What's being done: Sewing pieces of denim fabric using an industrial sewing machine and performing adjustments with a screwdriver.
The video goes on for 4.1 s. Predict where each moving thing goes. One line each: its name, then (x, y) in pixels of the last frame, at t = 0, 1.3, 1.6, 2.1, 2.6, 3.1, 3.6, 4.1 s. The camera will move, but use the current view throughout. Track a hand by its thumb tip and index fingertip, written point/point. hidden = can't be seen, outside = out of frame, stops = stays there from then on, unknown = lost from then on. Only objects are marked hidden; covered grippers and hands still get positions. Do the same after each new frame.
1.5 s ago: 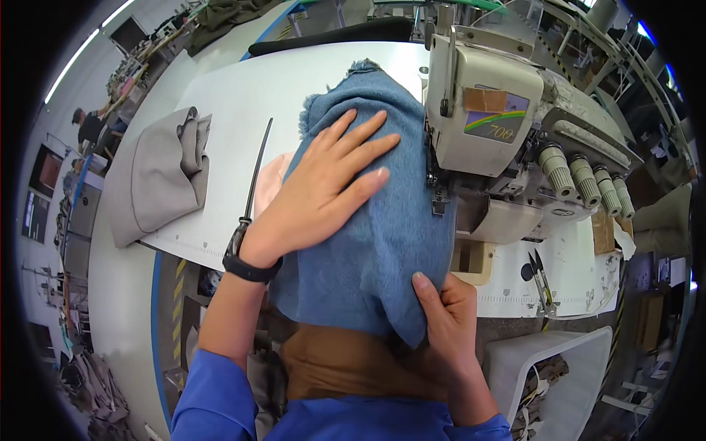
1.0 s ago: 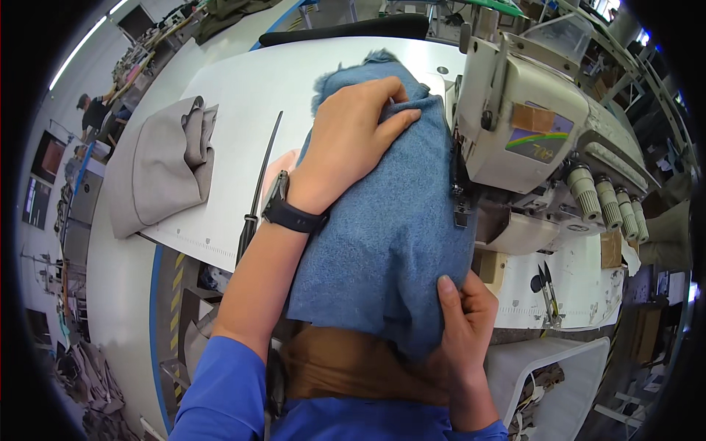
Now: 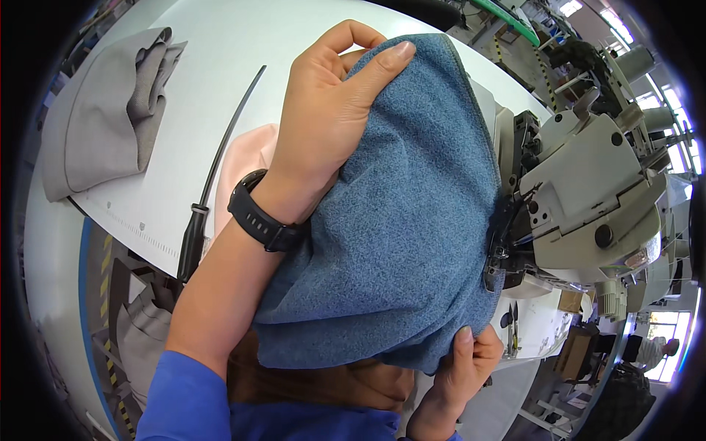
blue denim fabric piece: (397, 220) (391, 229) (386, 221) (386, 220) (394, 224) (401, 258) (406, 207) (401, 257)
left hand: (408, 53)/(403, 56) (400, 57)/(400, 56) (370, 48)/(355, 74) (359, 32)/(350, 73) (407, 113)/(390, 65) (298, 125)/(310, 98) (405, 296)/(447, 264) (429, 245)/(468, 206)
right hand: (468, 327)/(452, 318) (465, 328)/(449, 324) (465, 328)/(449, 323) (465, 328)/(451, 318) (456, 327)/(441, 317) (427, 321)/(408, 310) (424, 324)/(409, 303) (435, 321)/(425, 316)

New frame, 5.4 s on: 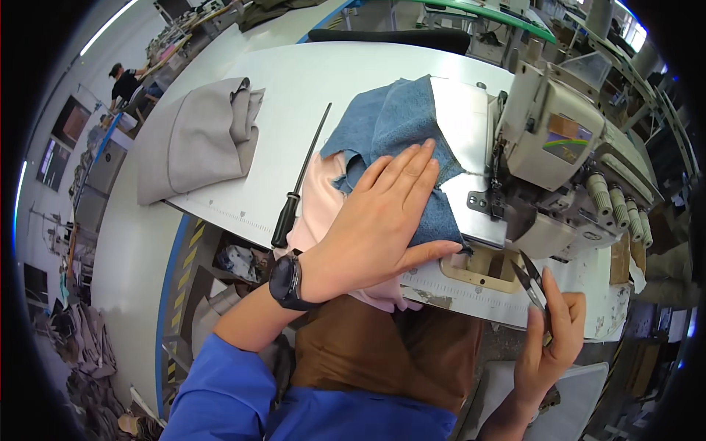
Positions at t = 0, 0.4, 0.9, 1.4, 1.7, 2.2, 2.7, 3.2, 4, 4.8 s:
blue denim fabric piece: (397, 138) (381, 144) (306, 176) stops
long black screwdriver: (300, 179) (300, 179) (300, 179) (300, 179) (300, 179) (300, 179) (300, 179) (300, 179) (295, 331) (461, 319)
thread snips: (533, 287) (494, 201) (563, 281) (566, 286) stops
hinged metal cloth plate: (466, 149) (466, 149) (444, 154) (410, 138) (384, 153) stops
presser foot arm: (495, 193) (495, 193) (495, 193) (495, 193) (495, 193) (495, 193) (454, 157) (442, 147) stops
left hand: (452, 242)/(435, 165) (411, 223)/(416, 178) (453, 245)/(418, 172) (381, 207)/(371, 146) (484, 36)/(490, 33) (524, 51)/(531, 75) (520, 60)/(521, 68) (255, 188)/(248, 184) (359, 363)/(360, 335) (476, 295)/(491, 267)
right hand: (538, 303)/(548, 276) (498, 221)/(506, 190) (564, 294)/(571, 278) (580, 293)/(594, 276) (636, 246)/(640, 232) (630, 208)/(629, 199) (403, 266)/(435, 209) (434, 327)/(433, 308) (373, 372)/(384, 348) (439, 404)/(414, 397)

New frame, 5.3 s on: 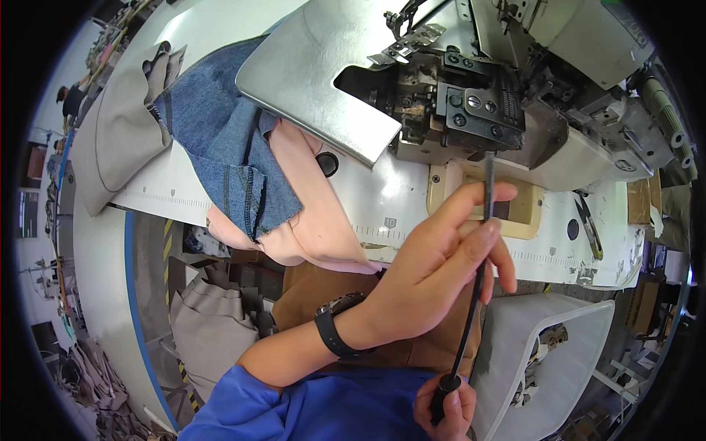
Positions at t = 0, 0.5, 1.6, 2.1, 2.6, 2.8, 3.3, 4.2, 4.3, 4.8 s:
long black screwdriver: (477, 298) (466, 306) (497, 281) (497, 282) (498, 285) (498, 286) (500, 281) (478, 294) (478, 294) (479, 315)
left hand: (490, 224)/(506, 190) (477, 201)/(499, 181) (489, 147)/(426, 97) (502, 143)/(430, 94) (508, 131)/(437, 91) (509, 132)/(438, 93) (506, 132)/(439, 94) (522, 137)/(445, 90) (523, 136)/(444, 89) (530, 138)/(443, 90)
right hand: (456, 388)/(419, 385) (456, 386)/(415, 398) (477, 355)/(451, 374) (479, 360)/(450, 378) unknown

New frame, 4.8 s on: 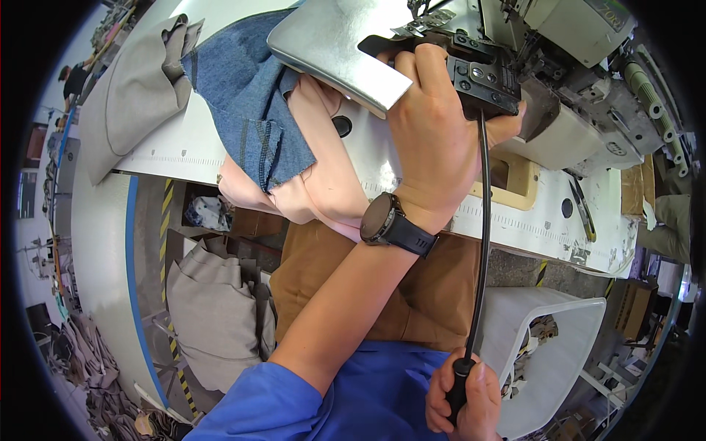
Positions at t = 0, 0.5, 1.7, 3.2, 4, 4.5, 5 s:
long black screwdriver: (482, 265) (475, 272) (462, 261) (531, 243) (546, 237) (542, 255) (542, 238)
left hand: (528, 114)/(452, 67) (520, 116)/(452, 68) (511, 114)/(452, 70) (555, 165)/(560, 150) (561, 158)/(574, 152) (568, 166)/(573, 163) (561, 154)/(572, 153)
right hand: (481, 354)/(443, 383) (469, 362)/(426, 393) (443, 347)/(416, 395) (527, 328)/(493, 374) (531, 342)/(483, 387) (536, 333)/(507, 388) (529, 347)/(492, 409)

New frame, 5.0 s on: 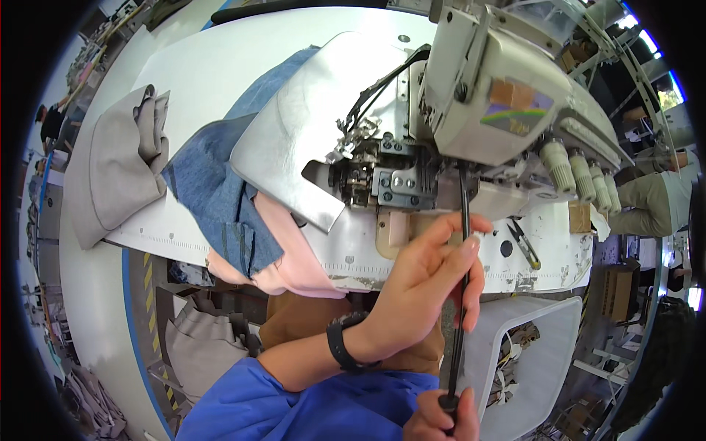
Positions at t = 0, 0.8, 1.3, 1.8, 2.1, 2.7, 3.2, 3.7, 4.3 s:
long black screwdriver: (461, 300) (544, 362) (543, 298) (567, 336) (480, 279) (507, 278) (505, 279) (478, 297) (440, 404)
left hand: (472, 240)/(490, 227) (437, 186)/(451, 166) (442, 178)/(449, 154) (440, 172)/(445, 155) (444, 166)/(452, 152) (449, 172)/(456, 162) (447, 171)/(457, 161) (445, 183)/(456, 171) (429, 268)/(423, 234)
right hand: (465, 375)/(444, 420) (514, 364)/(491, 346) (513, 243)/(513, 215) (532, 314)/(534, 305) (477, 363)/(487, 353) (499, 365)/(512, 330) (502, 367)/(515, 332) (457, 403)/(477, 356) (453, 383)/(469, 338)

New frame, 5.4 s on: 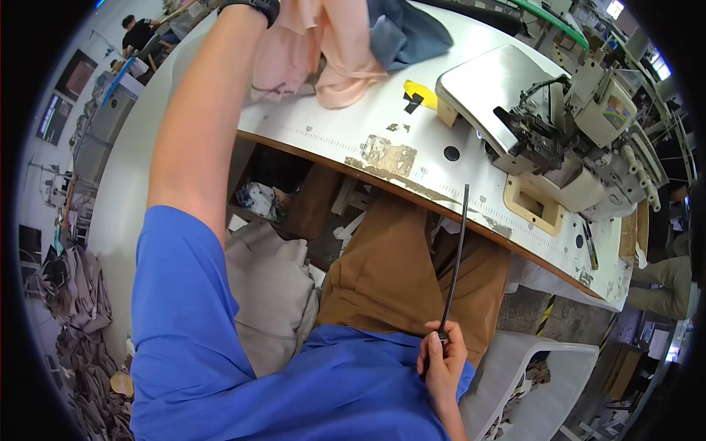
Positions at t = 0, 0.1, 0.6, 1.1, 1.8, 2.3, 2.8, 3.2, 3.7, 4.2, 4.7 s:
blue denim fabric piece: (403, 33) (366, 38) hidden hidden (357, 37) (357, 37) (357, 37) (370, 29) (396, 33) (427, 41) (427, 41)
pink fabric piece: (320, 50) (298, 49) hidden hidden (306, 85) (306, 85) (306, 85) (317, 83) (332, 75) (352, 64) (352, 64)
long black screwdriver: (455, 281) (454, 271) (508, 307) (520, 315) (496, 275) (397, 102) (409, 169) (505, 184) (506, 206) (537, 289) (603, 275)
hinged metal cloth plate: (491, 88) (491, 88) hidden hidden hidden (483, 82) (525, 107) (525, 107) (525, 107) (517, 97) (490, 103)
left hand: outside outside (508, 332)/(514, 333) (502, 339)/(496, 352) (504, 273)/(495, 293) (426, 96)/(428, 78) (451, 184)/(463, 150) (339, 44)/(331, 28) unknown
right hand: (433, 332)/(429, 328) (431, 327)/(428, 321) (472, 363)/(494, 351) outside outside outside (501, 244)/(513, 213) (470, 261)/(472, 273) (469, 275)/(466, 288) (504, 326)/(496, 335) (590, 313)/(600, 306)

